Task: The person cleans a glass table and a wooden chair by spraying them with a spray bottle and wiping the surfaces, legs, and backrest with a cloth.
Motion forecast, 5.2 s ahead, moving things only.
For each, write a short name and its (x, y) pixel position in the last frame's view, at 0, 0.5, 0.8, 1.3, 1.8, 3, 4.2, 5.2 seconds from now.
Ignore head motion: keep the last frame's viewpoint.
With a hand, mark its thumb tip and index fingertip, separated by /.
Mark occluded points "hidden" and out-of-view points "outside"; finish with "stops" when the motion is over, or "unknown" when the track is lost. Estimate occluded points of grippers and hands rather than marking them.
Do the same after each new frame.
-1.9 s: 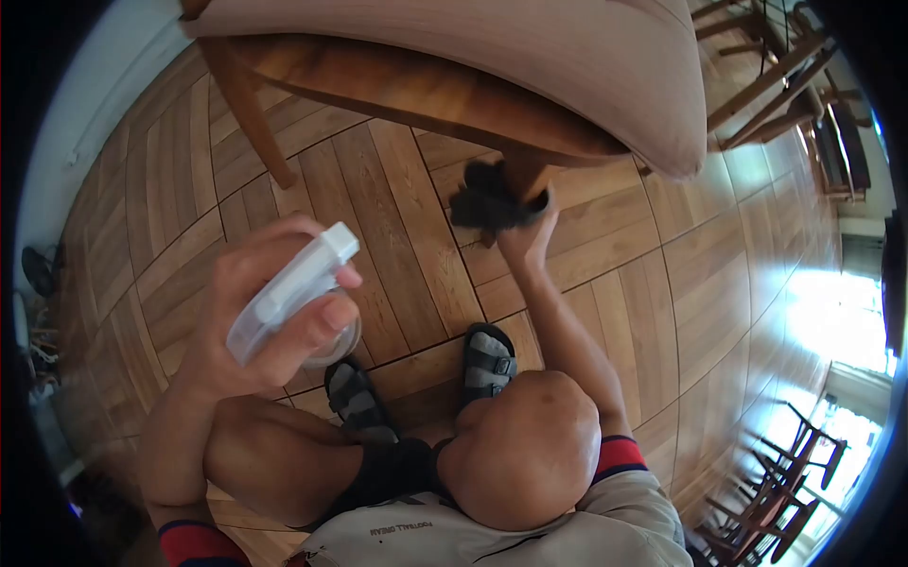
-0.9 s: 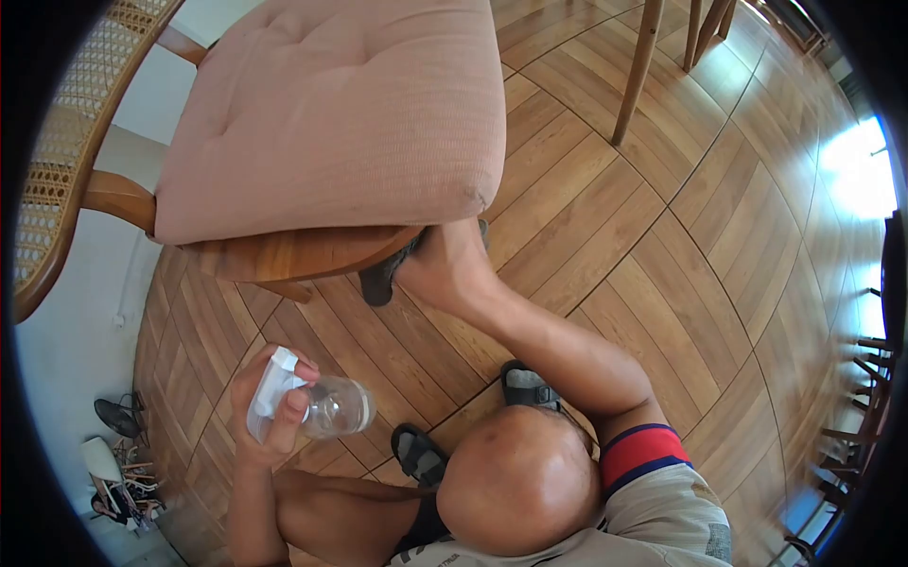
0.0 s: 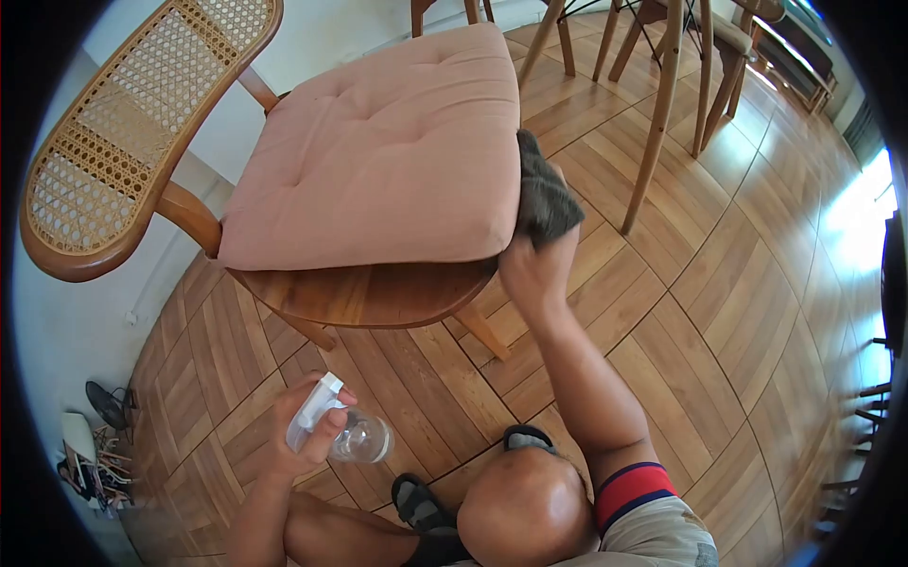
clear spray bottle with white trigger: (346, 428) (353, 427) (353, 422) (353, 399) (335, 407) (212, 439) (332, 430) (436, 365)
dark grey cleaning cloth: (543, 198) (511, 300) (551, 194) (530, 113) (565, 175) (616, 292) (483, 97) (535, 255)
wooden cane-back chair with pink cushion: (376, 170) (376, 170) (376, 170) (395, 176) (388, 172) (366, 205) stops
left hand: (344, 414)/(347, 404) (345, 407)/(350, 400) (344, 404)/(349, 398) (347, 378)/(352, 379) (295, 351)/(311, 336) (151, 397)/(179, 391) (342, 421)/(345, 419) (456, 332)/(454, 338)
right hand: (512, 201)/(498, 167) (508, 264)/(482, 211) (489, 124)/(488, 75) (466, 51)/(471, 42) (517, 91)/(510, 102) (688, 288)/(652, 243) (453, 93)/(457, 92) (541, 210)/(516, 209)

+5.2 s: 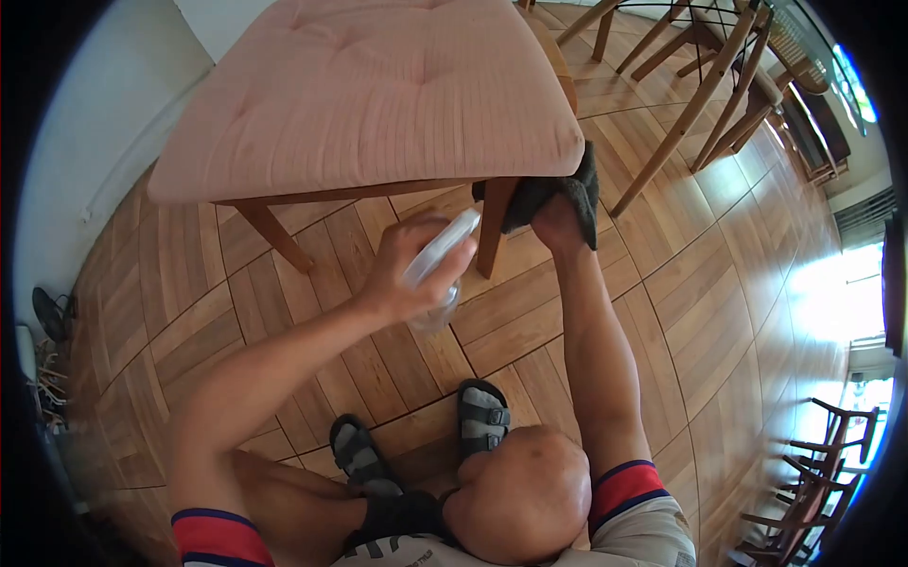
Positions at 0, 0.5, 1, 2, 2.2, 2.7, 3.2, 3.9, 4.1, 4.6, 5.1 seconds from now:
clear spray bottle with white trigger: (437, 281) (420, 276) (365, 357) (369, 353) (382, 344) (382, 359) (385, 355) (222, 319) (176, 318) (177, 348) (188, 377)
dark grey cleaning cloth: (553, 196) (510, 217) (483, 252) (485, 203) (483, 202) (494, 191) (503, 219) (384, 244) (327, 281) (422, 244) (448, 116)
wooden cane-back chair with pink cushion: (376, 99) (376, 99) (376, 99) (376, 99) (376, 99) (376, 99) (365, 89) (290, 90) (268, 111) (258, 137) (274, 123)
left hand: (471, 247)/(462, 254) (447, 262)/(433, 269) (387, 346)/(382, 352) (395, 339)/(387, 346) (403, 324)/(394, 332) (401, 333)/(390, 343) (402, 323)/(397, 332) (141, 226)/(157, 225) (113, 238)/(131, 235) (113, 290)/(132, 275) (117, 277)/(140, 280)
right hand: (572, 154)/(547, 146) (500, 173)/(510, 152) (473, 235)/(491, 230) (485, 171)/(502, 169) (490, 188)/(507, 177) (493, 153)/(504, 155) (481, 194)/(496, 189) (350, 241)/(375, 215) (296, 280)/(305, 252) (428, 222)/(404, 187) (426, 40)/(395, 58)

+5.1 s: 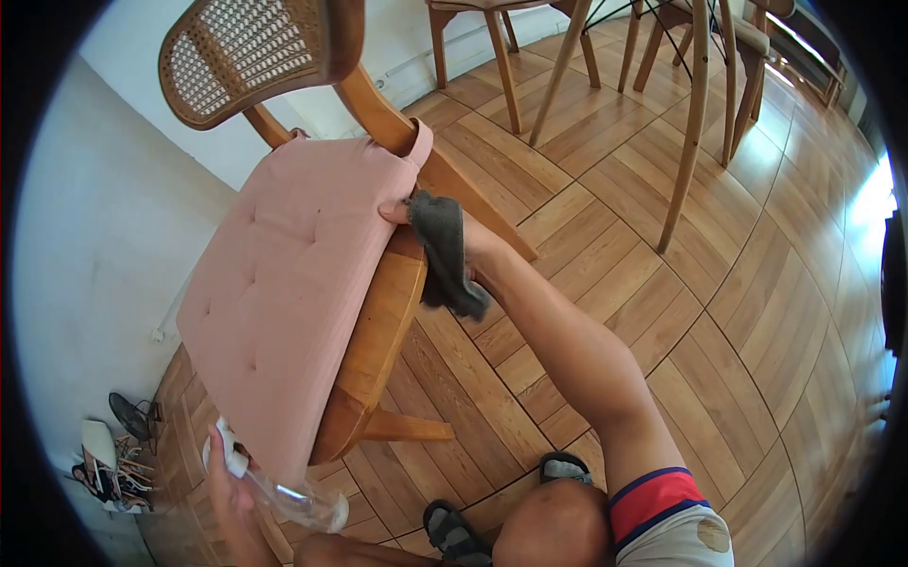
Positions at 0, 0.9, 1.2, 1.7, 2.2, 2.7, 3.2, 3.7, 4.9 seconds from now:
clear spray bottle with white trigger: (281, 492) (178, 407) (233, 488) (384, 380) (383, 315) (370, 473) (407, 516) (392, 516) (455, 470)
dark grey cleaning cloth: (445, 252) (494, 362) (465, 274) (521, 181) (446, 90) (426, 192) (397, 234) (463, 139) (467, 293)
wooden cane-back chair with pink cushion: (305, 283) (301, 256) stops
left hand: (206, 424)/(227, 422) (114, 382)/(128, 373) (217, 479)/(233, 461) (380, 274)/(395, 286) (355, 185)/(375, 227) (396, 461)/(400, 457) (433, 508)/(434, 498) (416, 505)/(421, 497) (483, 452)/(475, 451)
right hand: (395, 191)/(381, 207) (469, 354)/(457, 342) (457, 259)/(449, 246) (592, 43)/(461, 66) outside/(348, 7) (385, 187)/(394, 148) (403, 243)/(381, 209) outside (443, 281)/(436, 257)

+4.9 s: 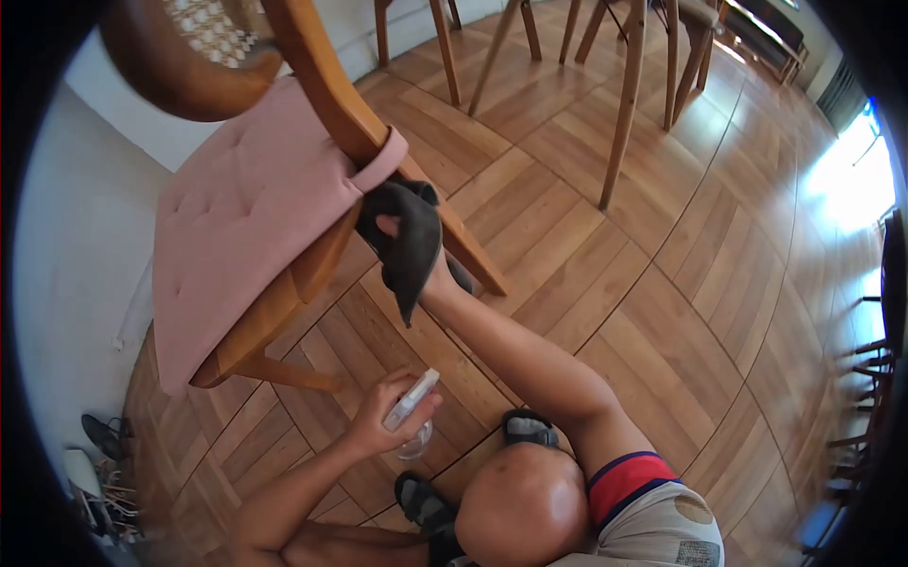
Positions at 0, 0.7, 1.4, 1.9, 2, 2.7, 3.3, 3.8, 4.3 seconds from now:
clear spray bottle with white trigger: (413, 422) (421, 410) (421, 404) (417, 408) (415, 406) (409, 396) (433, 417) (446, 453) (443, 473)
dark grey cleaning cloth: (407, 241) (472, 178) (382, 185) (413, 232) (423, 225) (460, 269) (365, 259) (342, 363) (309, 381)
left hand: (438, 400)/(431, 401) (444, 387)/(437, 388) (441, 380)/(435, 378) (438, 385)/(432, 383) (435, 383)/(431, 381) (430, 383)/(427, 381) (447, 409)/(438, 400) (455, 454)/(449, 436) (476, 486)/(479, 465)
right hand: (383, 231)/(376, 208) (411, 184)/(428, 172) (386, 219)/(388, 186) (390, 207)/(395, 174) (398, 218)/(407, 184) (450, 255)/(464, 237) (353, 211)/(347, 209) (322, 309)/(314, 322) (318, 361)/(305, 357)

